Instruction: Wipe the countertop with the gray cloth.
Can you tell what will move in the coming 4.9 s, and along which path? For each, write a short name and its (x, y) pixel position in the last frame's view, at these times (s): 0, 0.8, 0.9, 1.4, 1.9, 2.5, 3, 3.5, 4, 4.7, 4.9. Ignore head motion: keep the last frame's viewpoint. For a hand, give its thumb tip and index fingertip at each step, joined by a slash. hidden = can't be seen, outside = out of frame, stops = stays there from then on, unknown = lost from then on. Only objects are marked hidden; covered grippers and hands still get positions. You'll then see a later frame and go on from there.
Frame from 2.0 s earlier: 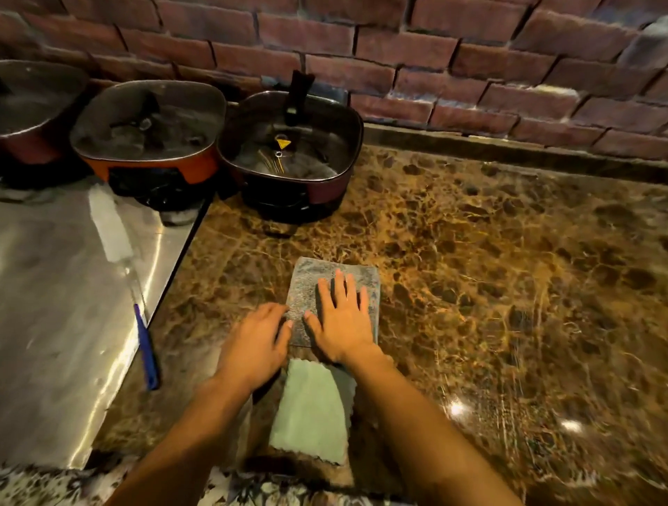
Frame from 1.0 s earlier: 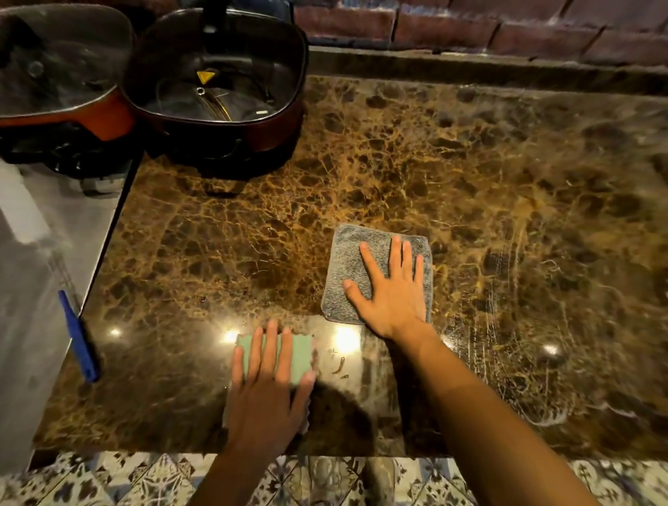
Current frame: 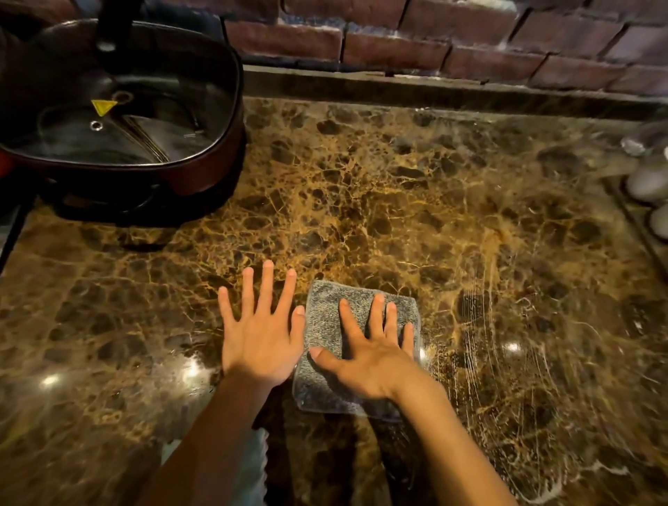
gray cloth: (358, 348) (371, 210) (371, 221) outside (416, 260) (433, 301) (453, 491) (473, 282) (481, 288) (475, 443) (474, 313)
left hand: (298, 307)/(287, 269) (295, 309)/(286, 275) (297, 307)/(289, 273) (303, 307)/(289, 271) (301, 307)/(288, 270) (303, 305)/(290, 269) (366, 319)/(359, 281) (387, 311)/(380, 274) stops
right hand: (314, 345)/(344, 298) (335, 203)/(353, 178) (334, 216)/(353, 189) (359, 504)/(383, 434) (376, 250)/(396, 221) (392, 291)/(408, 255) (405, 484)/(429, 424) (431, 268)/(451, 239) (440, 274)/(456, 244) (418, 422)/(442, 370) (430, 295)/(451, 263)

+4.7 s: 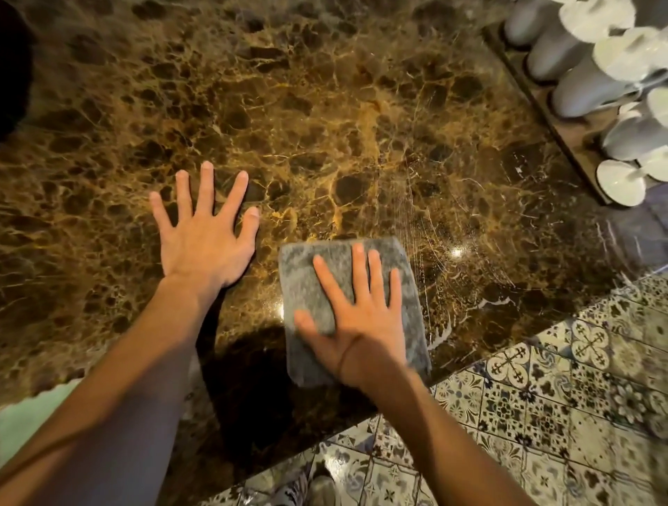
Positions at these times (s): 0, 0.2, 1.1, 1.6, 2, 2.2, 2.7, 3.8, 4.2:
gray cloth: (351, 310) (346, 188) (389, 331) (394, 291) (380, 167) (374, 118) (390, 185) (396, 110) (429, 277)
right hand: (300, 310)/(320, 254) (300, 183)/(322, 145) (345, 335)/(365, 276) (346, 288)/(368, 238) (339, 163)/(358, 129) (334, 114)/(353, 85) (351, 186)/(365, 149) (360, 105)/(378, 82) (386, 283)/(404, 236)

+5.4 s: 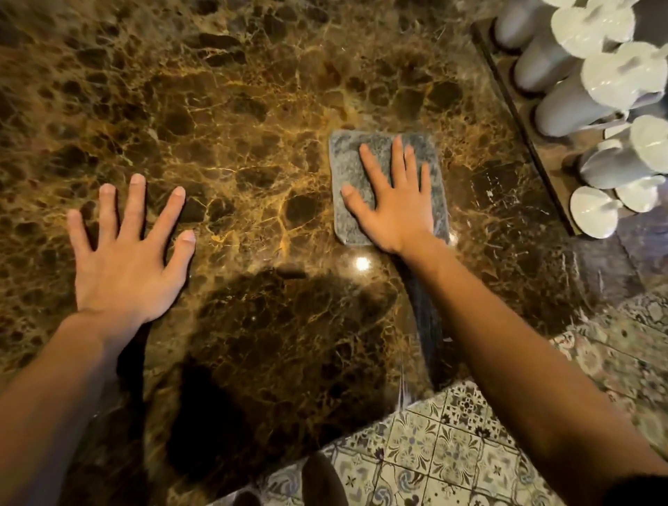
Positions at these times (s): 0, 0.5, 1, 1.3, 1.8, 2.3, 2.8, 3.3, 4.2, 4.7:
gray cloth: (387, 188) (399, 358) (420, 185) (425, 115) (424, 288) (433, 295) (456, 126) (447, 293) (485, 150) (491, 271)
left hand: (187, 232)/(174, 192) (325, 225)/(316, 184) (339, 217)/(334, 176) (338, 217)/(334, 177) (342, 215)/(335, 176) (341, 219)/(334, 180) (340, 219)/(333, 183) (342, 220)/(332, 183) (343, 216)/(336, 179) (342, 217)/(334, 178)
right hand: (347, 189)/(365, 150) (355, 358)/(380, 303) (381, 171)/(405, 137) (389, 99)/(413, 77) (378, 282)/(407, 236) (389, 287)/(416, 243) (424, 116)/(444, 90) (403, 287)/(431, 244) (453, 137)/(471, 110) (449, 264)/(475, 222)

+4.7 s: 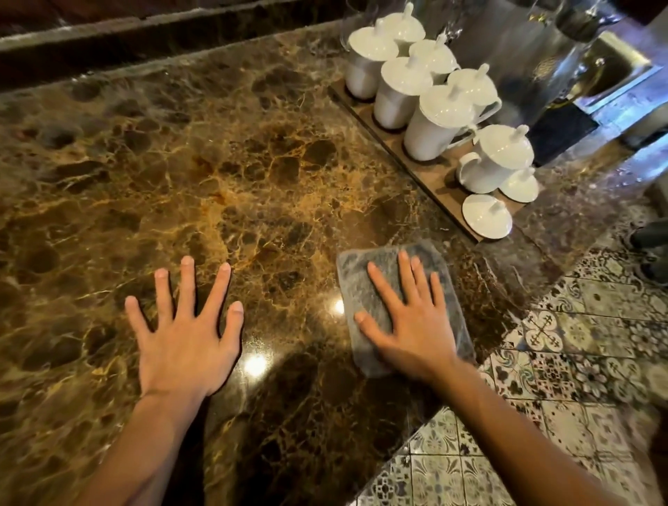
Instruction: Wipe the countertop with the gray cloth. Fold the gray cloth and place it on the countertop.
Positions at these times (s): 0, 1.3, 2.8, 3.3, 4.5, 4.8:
gray cloth: (402, 307) (449, 272) (463, 345) (288, 497) outside outside
left hand: (234, 303)/(219, 264) (331, 302)/(313, 266) (326, 330)/(310, 291) outside/(220, 468) unknown
right hand: (360, 312)/(373, 262) (433, 284)/(429, 240) (443, 355)/(448, 317) outside outside outside

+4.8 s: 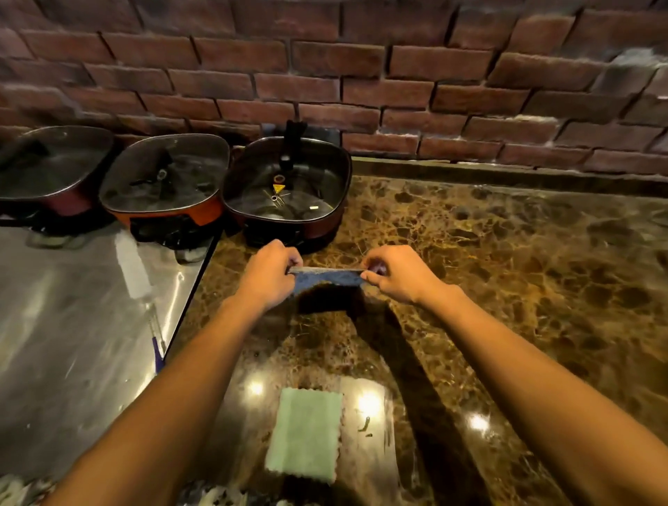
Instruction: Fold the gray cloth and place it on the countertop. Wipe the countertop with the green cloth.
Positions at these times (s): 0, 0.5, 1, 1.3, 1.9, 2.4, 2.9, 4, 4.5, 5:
gray cloth: (328, 279) (330, 326) stops
light green cloth: (306, 434) (306, 434) (312, 437) (386, 433) (426, 440) (436, 412) (448, 267) (460, 303) (473, 312) (472, 472)
left hand: (293, 278)/(299, 274) (278, 373)/(286, 362) (295, 400)/(300, 401) (358, 401)/(360, 402) (398, 376)/(399, 358) (415, 328)/(411, 302) (411, 332)/(409, 307) (414, 329)/(411, 301) (415, 327)/(412, 300) (444, 331)/(442, 305)
right hand: (363, 276)/(363, 272) (347, 381)/(345, 375) (333, 416)/(339, 410) (401, 411)/(405, 395) (414, 417)/(426, 391) (413, 402)/(425, 376) (430, 258)/(439, 242) (443, 289)/(452, 271) (453, 300)/(461, 281) (444, 455)/(455, 419)

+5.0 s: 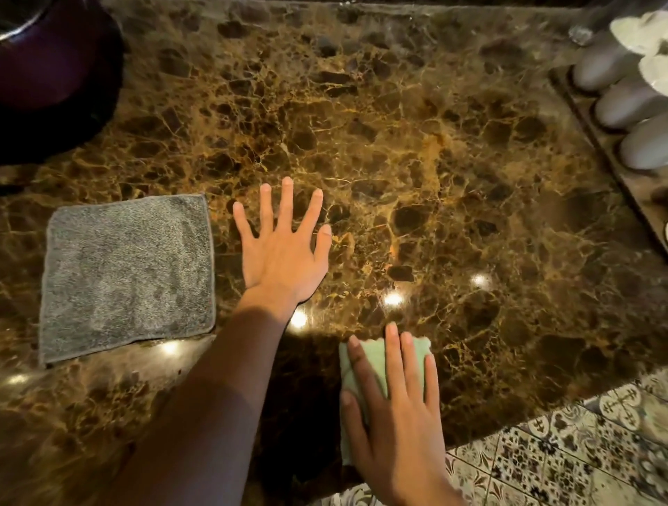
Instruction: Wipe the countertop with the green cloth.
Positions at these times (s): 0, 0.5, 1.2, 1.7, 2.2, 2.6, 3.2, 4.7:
light green cloth: (387, 396) (372, 161) (399, 366) (397, 253) (402, 160) (423, 328) (431, 272) (445, 202)
left hand: (324, 225)/(316, 187) (325, 224)/(316, 186) (327, 225)/(316, 187) (327, 225)/(317, 187) (326, 224)/(318, 186) (326, 225)/(319, 188) (376, 227)/(366, 189) (377, 225)/(367, 187)
right hand: (350, 392)/(357, 340) (346, 147)/(354, 121) (364, 363)/(370, 313) (368, 239)/(376, 203) (375, 148)/(384, 123) (392, 320)/(397, 278) (403, 260)/(409, 221) (422, 187)/(430, 159)

